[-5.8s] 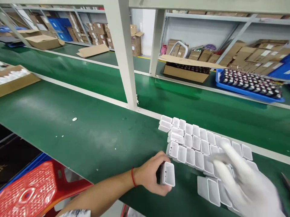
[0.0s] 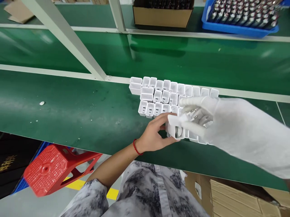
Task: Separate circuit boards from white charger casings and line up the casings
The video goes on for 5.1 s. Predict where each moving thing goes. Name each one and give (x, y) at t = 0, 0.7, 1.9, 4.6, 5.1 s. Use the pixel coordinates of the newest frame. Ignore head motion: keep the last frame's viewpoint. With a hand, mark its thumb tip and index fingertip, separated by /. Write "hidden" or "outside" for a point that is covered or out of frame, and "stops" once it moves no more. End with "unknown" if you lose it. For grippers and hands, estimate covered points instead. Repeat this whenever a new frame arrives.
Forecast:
single white charger casing: (173, 129) (175, 131) (184, 122) hidden (268, 79)
circuit board with white plug cap: (179, 127) (183, 127) (190, 118) hidden (266, 71)
left hand: (180, 140)/(179, 118) (189, 145)/(181, 116) (177, 130)/(175, 110) unknown
right hand: (182, 118)/(191, 104) (180, 124)/(176, 109) (180, 114)/(179, 104) outside outside

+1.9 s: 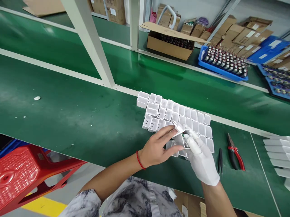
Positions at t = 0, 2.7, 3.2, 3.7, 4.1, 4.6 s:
single white charger casing: (180, 139) hidden (245, 115) (245, 115) (245, 115) hidden
circuit board with white plug cap: (185, 136) hidden (243, 108) (243, 108) (243, 108) hidden
bunch of four white casings: hidden hidden outside outside (155, 170) (146, 160)
right hand: (186, 135)/(182, 124) outside outside outside (151, 171)/(166, 160) (160, 171)/(167, 153)

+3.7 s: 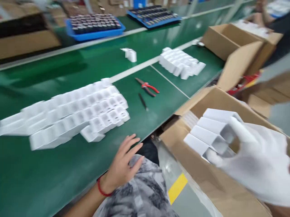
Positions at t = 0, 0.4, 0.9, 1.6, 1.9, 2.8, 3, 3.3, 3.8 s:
bunch of four white casings: (213, 134) (85, 170) (67, 175) (65, 172) (71, 170) (64, 176) (65, 173) (61, 176) (54, 175)
left hand: (138, 155)/(143, 144) outside/(32, 190) (72, 189)/(37, 177) (63, 191)/(24, 185) (60, 189)/(17, 187) (46, 206)/(54, 198) (63, 201)/(49, 192) (38, 206)/(37, 205) (18, 216)/(50, 180)
right hand: (209, 144)/(211, 127) (78, 177)/(88, 152) (84, 167)/(73, 149) (80, 167)/(69, 163) (102, 153)/(87, 157) (78, 175)/(51, 173) (78, 174)/(62, 173) (76, 176)/(62, 171) (76, 172)/(36, 173)

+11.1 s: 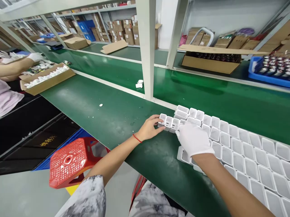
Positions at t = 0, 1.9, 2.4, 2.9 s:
left hand: (165, 127)/(165, 123) outside outside (195, 207)/(204, 181)

